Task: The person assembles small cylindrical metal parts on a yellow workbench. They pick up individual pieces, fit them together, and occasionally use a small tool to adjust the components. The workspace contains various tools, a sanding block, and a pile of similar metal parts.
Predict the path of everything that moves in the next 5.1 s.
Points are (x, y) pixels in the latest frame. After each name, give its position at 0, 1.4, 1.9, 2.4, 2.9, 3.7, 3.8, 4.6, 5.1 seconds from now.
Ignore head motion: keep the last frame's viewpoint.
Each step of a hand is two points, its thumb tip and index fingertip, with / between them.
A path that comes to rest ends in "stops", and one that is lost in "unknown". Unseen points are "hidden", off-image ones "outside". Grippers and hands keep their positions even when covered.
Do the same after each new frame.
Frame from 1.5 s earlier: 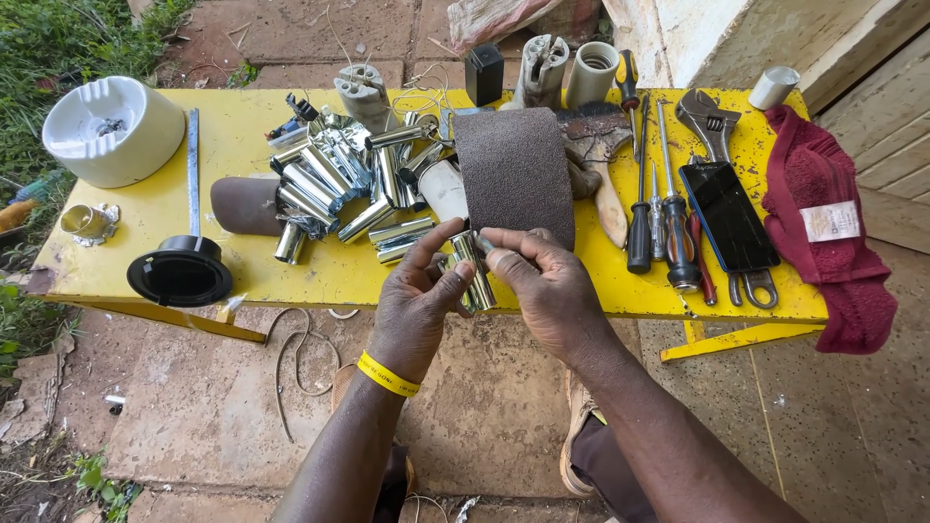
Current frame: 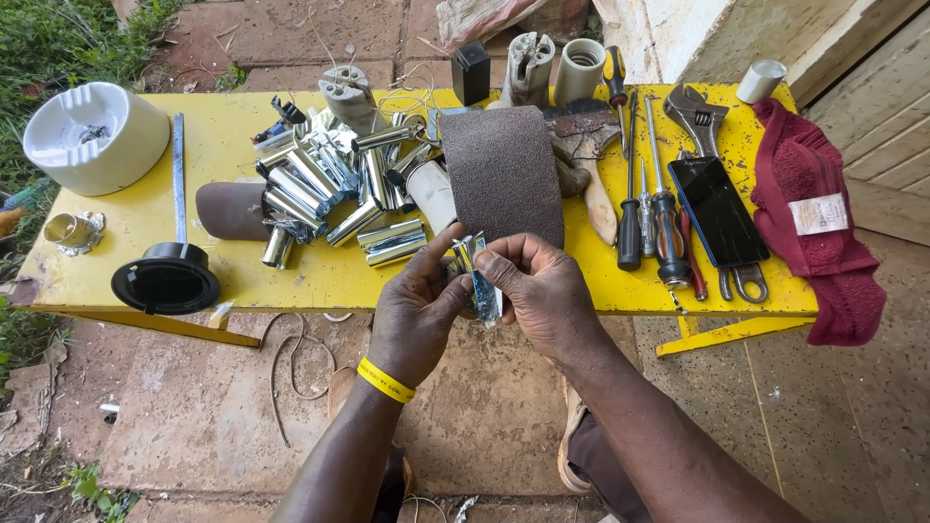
brown sandpaper sheet: (503, 174) (503, 174) (500, 189) (583, 148) (601, 167) stops
shiny metal cylinders in foil wrap: (474, 276) (459, 269) (450, 270) (450, 270) (449, 272) (457, 272) (458, 271) (461, 283) (463, 284)
small thin metal blade: (484, 285) (508, 260) (588, 225) (671, 187) (657, 204) (486, 299) (487, 262) (486, 293) (485, 295)
left hand: (469, 280)/(456, 229) (458, 270)/(444, 232) (448, 273)/(445, 240) (447, 270)/(443, 236) (447, 271)/(432, 226) (450, 268)/(433, 223) (446, 270)/(435, 226) (459, 277)/(452, 230) (458, 279)/(455, 232)
right hand: (478, 254)/(484, 259) (481, 253)/(484, 259) (553, 225)/(563, 201) (637, 193)/(644, 182) (626, 188)/(636, 164) (488, 245)/(474, 263) (495, 250)/(476, 250) (475, 263)/(471, 249) (473, 260)/(471, 249)

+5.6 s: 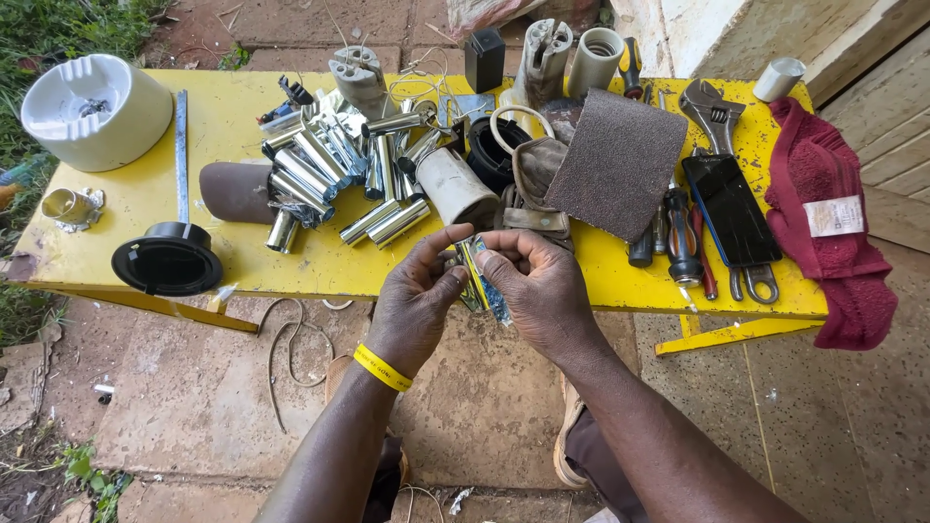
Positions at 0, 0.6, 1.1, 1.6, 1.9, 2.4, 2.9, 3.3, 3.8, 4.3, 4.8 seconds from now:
shiny metal cylinders in foil wrap: (474, 276) (476, 277) (475, 276) (475, 276) (477, 278) (477, 275) (479, 277) (479, 277) (476, 268) (471, 252) (466, 250)
small thin metal blade: (493, 291) (495, 292) (492, 290) (493, 289) (494, 289) (502, 281) (499, 285) (497, 289) (520, 273) (513, 262) (518, 257)
left hand: (469, 269)/(469, 222) (471, 269)/(473, 222) (471, 270)/(474, 222) (473, 271)/(474, 220) (474, 273)/(474, 222) (474, 271)/(473, 223) (480, 271)/(478, 220) (479, 272)/(477, 218) (466, 267)/(458, 218) (457, 257)/(457, 218) (451, 248)/(456, 220)
right hand: (477, 253)/(477, 240) (477, 252)/(476, 240) (482, 250)/(483, 238) (481, 247)/(481, 237) (479, 245)/(481, 237) (490, 239)/(492, 229) (483, 244)/(483, 235) (481, 248)/(483, 237) (517, 250)/(516, 237) (466, 267)/(475, 238) (463, 270)/(480, 248)

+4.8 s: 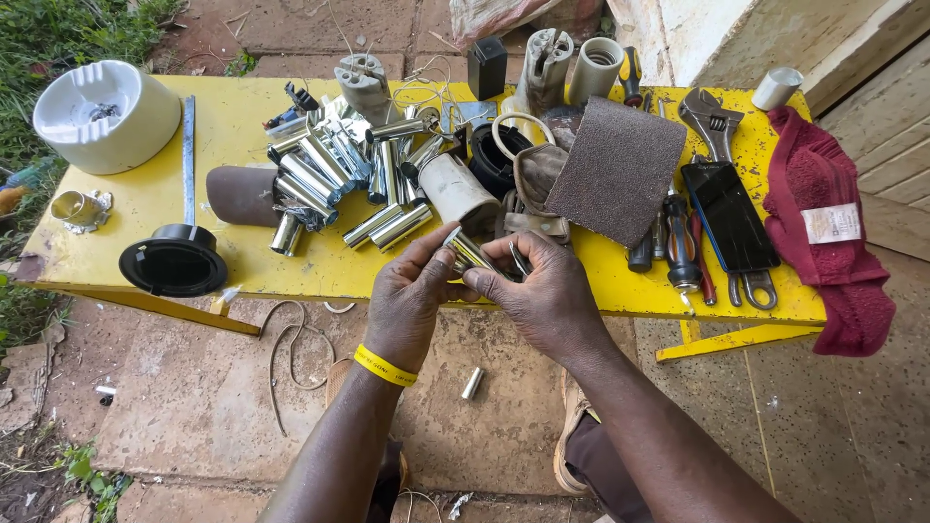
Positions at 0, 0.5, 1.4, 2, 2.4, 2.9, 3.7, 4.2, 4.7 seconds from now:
small thin metal blade: (519, 261) (512, 267) (514, 264) (489, 264) (483, 256) (481, 251) (476, 255) (478, 262) (481, 267)
left hand: (453, 252)/(458, 224) (445, 248)/(442, 248) (462, 250)/(466, 244) (466, 258)/(457, 238) (467, 264)/(459, 247) stops
right hand: (464, 273)/(481, 253) (462, 278)/(474, 262) (454, 273)/(462, 259) (492, 265)/(483, 236) (483, 260)/(480, 247) (481, 256)/(479, 244) (482, 260)/(478, 247) (483, 266)/(479, 254) (485, 273)/(483, 263)

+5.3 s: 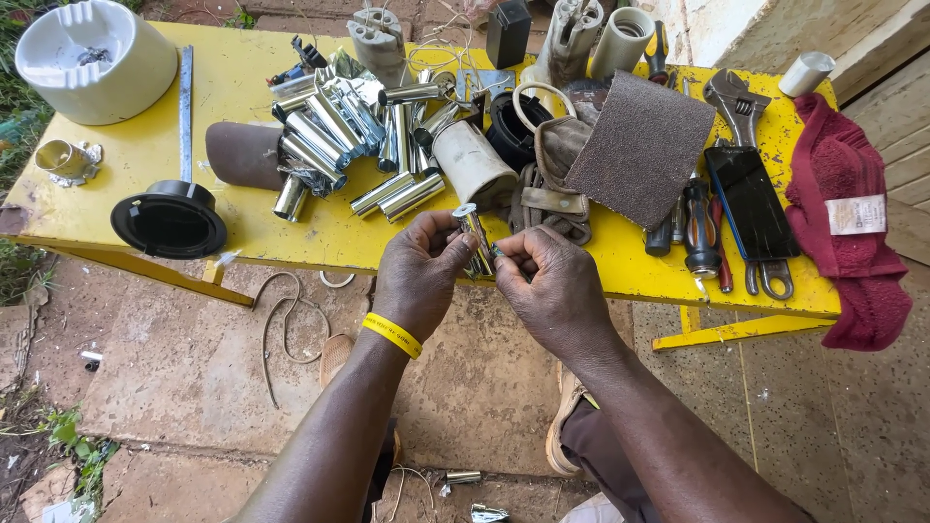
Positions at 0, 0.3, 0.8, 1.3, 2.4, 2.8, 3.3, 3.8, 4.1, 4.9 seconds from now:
small thin metal blade: (496, 253) (496, 259) (499, 261) (497, 259) (493, 240) (489, 219) (486, 218) (484, 225) (483, 227) (485, 240)
right hand: (503, 260)/(498, 251) (505, 265)/(502, 256) (506, 270)/(501, 261) (503, 268)/(500, 259) (495, 246)/(493, 235) (493, 224)/(490, 215) (494, 216)/(488, 210) (492, 226)/(485, 218) stops

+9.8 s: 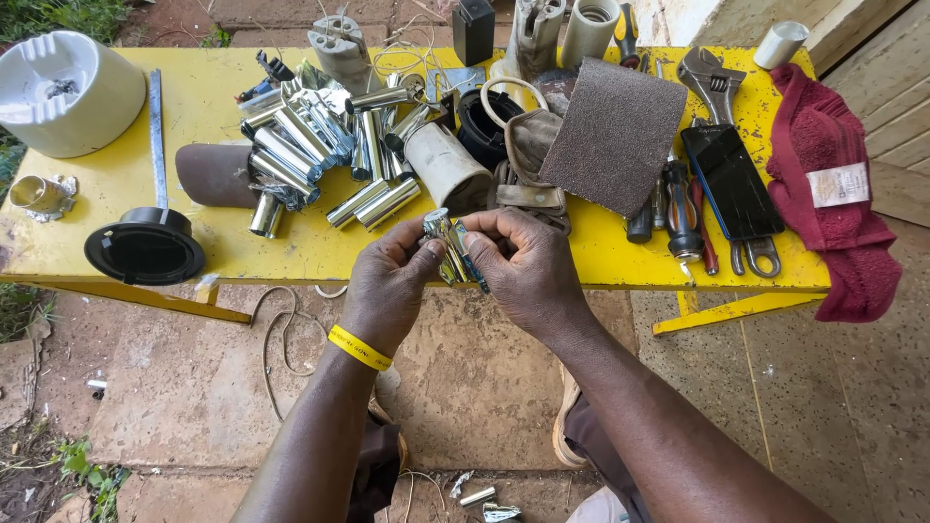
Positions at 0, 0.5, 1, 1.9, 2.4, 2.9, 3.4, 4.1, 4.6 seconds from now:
small thin metal blade: (469, 257) (458, 238) (459, 243) (464, 257) (459, 259) hidden hidden (490, 255) (500, 246)
right hand: (470, 232)/(462, 226) (466, 229)/(453, 220) (471, 239)/(458, 231) (474, 251)/(462, 249) (472, 251)/(459, 253) (466, 252)/(455, 254) (463, 256)/(451, 245) (445, 255)/(464, 228) (456, 248)/(463, 220)

